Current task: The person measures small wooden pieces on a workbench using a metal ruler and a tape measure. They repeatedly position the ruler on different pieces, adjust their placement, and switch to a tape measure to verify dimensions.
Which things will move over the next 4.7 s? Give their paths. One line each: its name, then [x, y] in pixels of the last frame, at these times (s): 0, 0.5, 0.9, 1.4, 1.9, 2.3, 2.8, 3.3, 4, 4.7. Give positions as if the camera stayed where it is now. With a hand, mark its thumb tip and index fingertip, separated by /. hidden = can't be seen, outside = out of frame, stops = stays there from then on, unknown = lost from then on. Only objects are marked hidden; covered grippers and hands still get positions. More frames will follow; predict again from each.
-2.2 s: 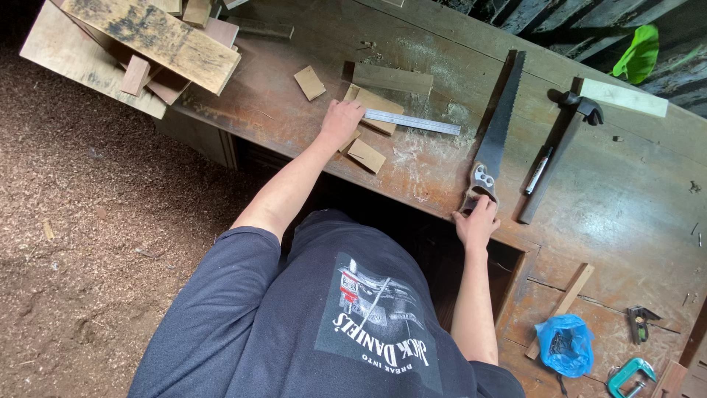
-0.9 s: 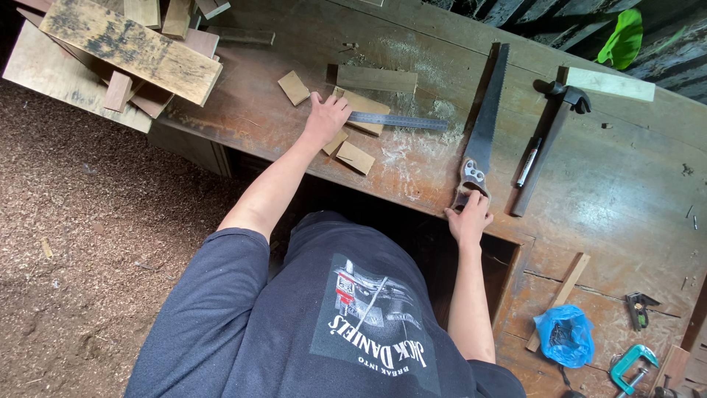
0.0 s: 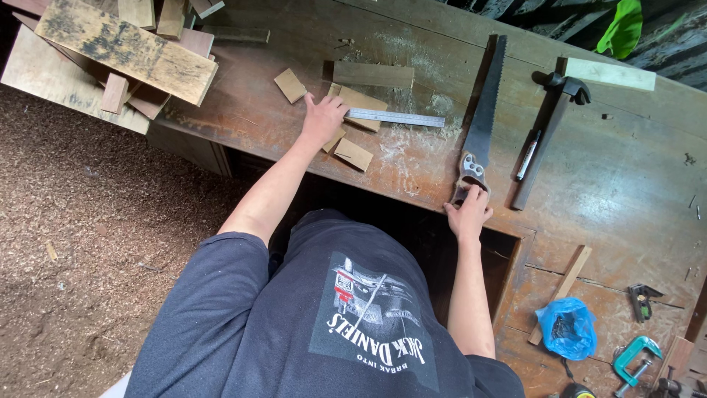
metal ruler: [392, 117] [387, 127] [387, 127] [386, 130] [392, 131] [418, 135] [398, 144] [386, 151] [375, 145] [372, 156]
square light wood piece: [333, 139] [323, 137] [327, 145] [327, 150] [322, 144] [332, 143] [347, 136] [343, 144] [330, 128] [335, 126]
hand saw: [481, 125] [477, 133] [482, 139] [476, 145] stops
left hand: [337, 119]/[345, 109] [342, 170]/[351, 146] [337, 175]/[335, 140] [330, 169]/[331, 140] [322, 149]/[323, 132] [330, 143]/[327, 133] [346, 137]/[339, 114] [339, 147]/[330, 129] [331, 129]/[330, 115] [330, 131]/[341, 116]
right hand: [445, 205]/[467, 188] [443, 212]/[466, 193] [445, 196]/[469, 187] [430, 146]/[426, 127] [427, 163]/[430, 152] [435, 178]/[431, 190] [421, 192]/[421, 185] [419, 193]/[418, 184] [403, 192]/[405, 184] [385, 194]/[395, 197]

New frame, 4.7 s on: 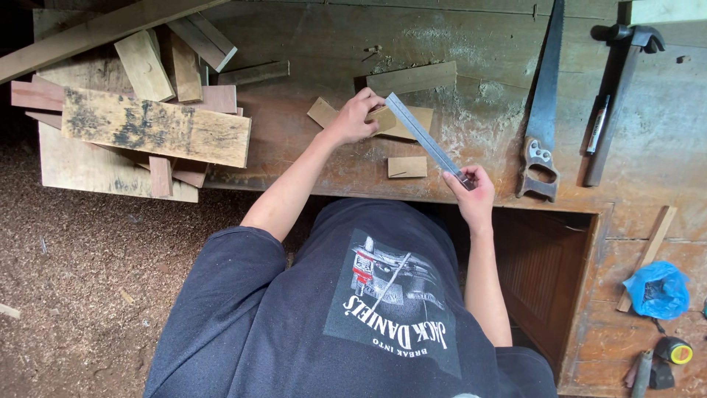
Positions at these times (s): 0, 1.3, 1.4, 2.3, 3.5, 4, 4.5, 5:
metal ruler: [426, 139] [447, 115] [435, 122] [418, 142] [411, 138] [417, 126] [418, 123] [422, 120]
square light wood piece: [381, 117] [348, 117] [349, 122] [355, 129] [362, 121] [373, 105] stops
left hand: [376, 123]/[385, 105] [342, 122]/[333, 103] [342, 127]/[336, 107] [356, 150]/[345, 112] [358, 146]/[356, 96] [366, 131]/[372, 88] [357, 132]/[373, 81] [359, 131]/[379, 85]
right hand: [447, 175]/[458, 176] [464, 160]/[469, 160] [459, 164]/[464, 161] [446, 171]/[456, 163] [452, 159]/[452, 142] [458, 142]/[459, 126] [458, 135]/[461, 120] [464, 128]/[464, 117]

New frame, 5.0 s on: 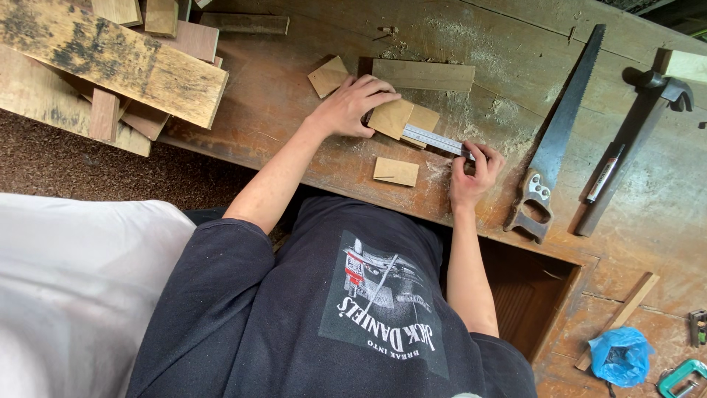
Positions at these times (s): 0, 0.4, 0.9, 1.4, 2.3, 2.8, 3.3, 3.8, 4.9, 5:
metal ruler: [429, 138] [429, 136] [430, 132] [426, 132] [426, 136] [423, 129] [417, 122] [409, 123] [410, 121] [405, 119]
square light wood piece: [390, 117] [390, 117] [389, 117] [387, 117] [384, 118] [384, 112] [376, 109] [369, 110] [380, 106] [377, 105]
left hand: [367, 135]/[398, 96] [369, 133]/[397, 94] [370, 139]/[396, 95] [368, 132]/[394, 95] [384, 142]/[390, 90] [384, 146]/[390, 86] [374, 132]/[383, 86] [360, 129]/[373, 88] [363, 126]/[376, 84] [363, 129]/[372, 80]
right hand: [465, 155]/[467, 145] [464, 154]/[466, 144] [463, 155]/[468, 140] [452, 151]/[459, 138] [412, 143]/[443, 116] [403, 149]/[442, 113] [423, 138]/[438, 118] [430, 140]/[433, 124] stops

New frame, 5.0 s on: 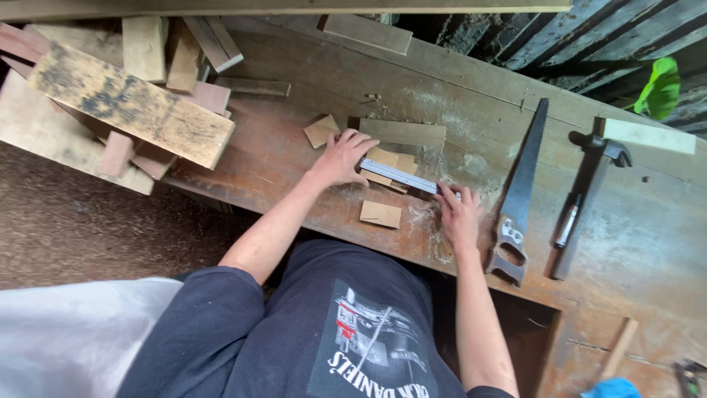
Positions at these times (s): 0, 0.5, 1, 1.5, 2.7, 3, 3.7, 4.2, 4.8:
metal ruler: [409, 179] [405, 177] [407, 176] [408, 177] [410, 177] [419, 178] [424, 184] [419, 188] [424, 182]
left hand: [365, 188]/[376, 141] [357, 170]/[348, 154] [364, 166]/[363, 148] [364, 159]/[362, 153] [362, 157]/[363, 153] [364, 157]/[363, 153] [363, 153]/[360, 152] [363, 163]/[366, 157] [361, 184]/[379, 145]
right hand: [437, 198]/[439, 183] [436, 197]/[438, 182] [436, 196]/[439, 181] [437, 197]/[441, 181] [437, 199]/[442, 183] [443, 197]/[482, 179] [466, 204]/[476, 198] [464, 205]/[469, 202] [464, 201]/[469, 196]

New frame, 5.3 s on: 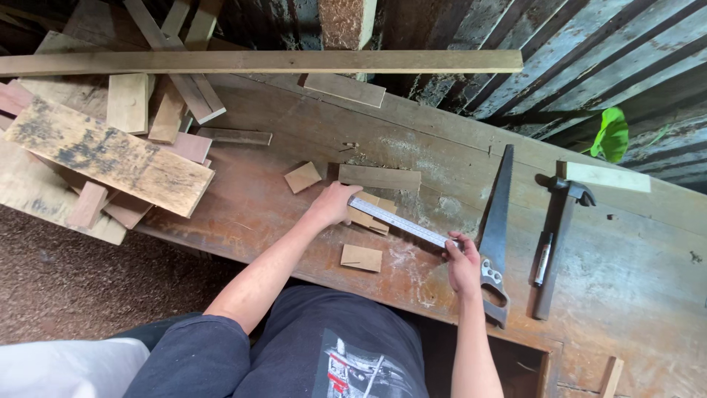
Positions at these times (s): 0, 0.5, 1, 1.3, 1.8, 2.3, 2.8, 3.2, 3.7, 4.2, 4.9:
metal ruler: [403, 224] [404, 222] [406, 225] [428, 222] [435, 228] [419, 218] [399, 217] [404, 221] [403, 223] [399, 218] [394, 223]
left hand: [348, 224]/[360, 186] [348, 222]/[361, 183] [353, 217]/[358, 183] [349, 213]/[354, 181] [351, 214]/[354, 183] [352, 216]/[356, 184] [353, 225]/[355, 182] [353, 225]/[356, 182] [353, 223]/[358, 181] [356, 225]/[355, 184] [354, 196]/[354, 193]
right hand: [449, 242]/[451, 234] [446, 240]/[453, 234] [454, 239]/[459, 233] [469, 242]/[476, 235] [486, 246]/[494, 239] [471, 243]/[475, 235] [438, 249]/[433, 234] [440, 254]/[433, 239] [446, 252]/[439, 241] [449, 244]/[440, 233] [443, 251]/[435, 238]

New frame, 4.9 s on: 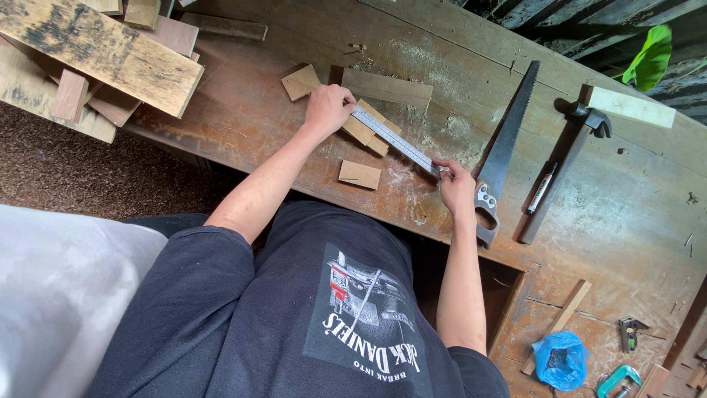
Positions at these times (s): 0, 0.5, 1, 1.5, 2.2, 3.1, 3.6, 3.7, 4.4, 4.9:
left hand: [354, 107]/[353, 104] [354, 106]/[353, 104] [352, 109]/[356, 104] [350, 116]/[354, 102] [351, 114]/[355, 105] [350, 108]/[354, 106] [354, 109]/[353, 104] [354, 108]/[353, 104] [363, 124]/[358, 106] [356, 127]/[355, 113]
right hand: [443, 174]/[437, 161] [443, 175]/[436, 162] [444, 174]/[437, 160] [444, 175]/[437, 162] [444, 174]/[438, 161] [444, 169]/[447, 160] [438, 166]/[442, 164] [439, 165]/[444, 164] [443, 157]/[454, 160] [438, 157]/[450, 155]

